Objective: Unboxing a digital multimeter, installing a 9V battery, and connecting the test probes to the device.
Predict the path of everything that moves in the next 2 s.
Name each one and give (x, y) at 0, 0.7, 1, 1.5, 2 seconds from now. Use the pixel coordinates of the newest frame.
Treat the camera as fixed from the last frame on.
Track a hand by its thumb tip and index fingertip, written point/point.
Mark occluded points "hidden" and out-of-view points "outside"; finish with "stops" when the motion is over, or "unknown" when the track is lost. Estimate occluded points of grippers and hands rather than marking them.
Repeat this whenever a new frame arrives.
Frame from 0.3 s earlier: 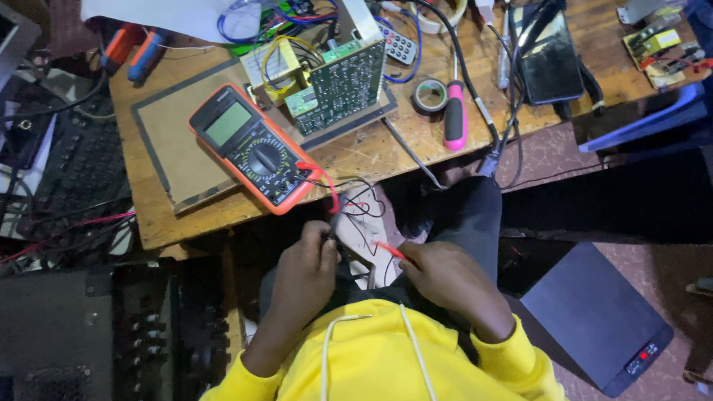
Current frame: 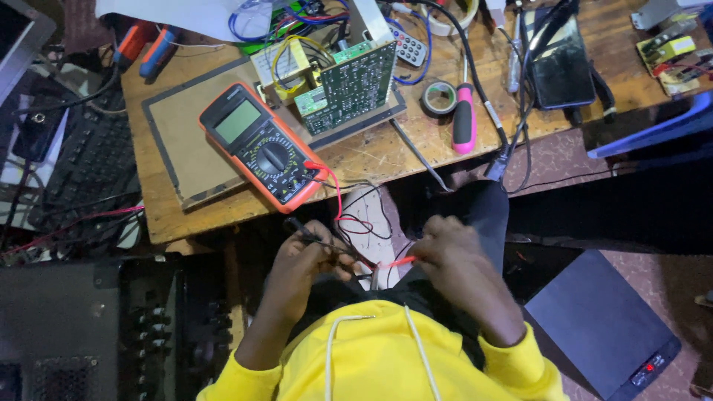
orange digital multimeter: (262, 147) (260, 148) (259, 144) (248, 135) (236, 131)
red test probe with lead: (403, 261) (447, 151) (390, 88) (409, 107) (387, 186)
black test probe with lead: (312, 236) (249, 176) (251, 166) (240, 155) (302, 205)
left hand: (334, 245)/(335, 244) (254, 171)/(252, 141) (261, 170)/(263, 142) (237, 167)/(247, 132) (325, 192)/(331, 171)
right hand: (421, 268)/(416, 261) (423, 144)/(419, 116) (359, 120)/(381, 66) (392, 102)/(387, 86) (370, 186)/(361, 175)

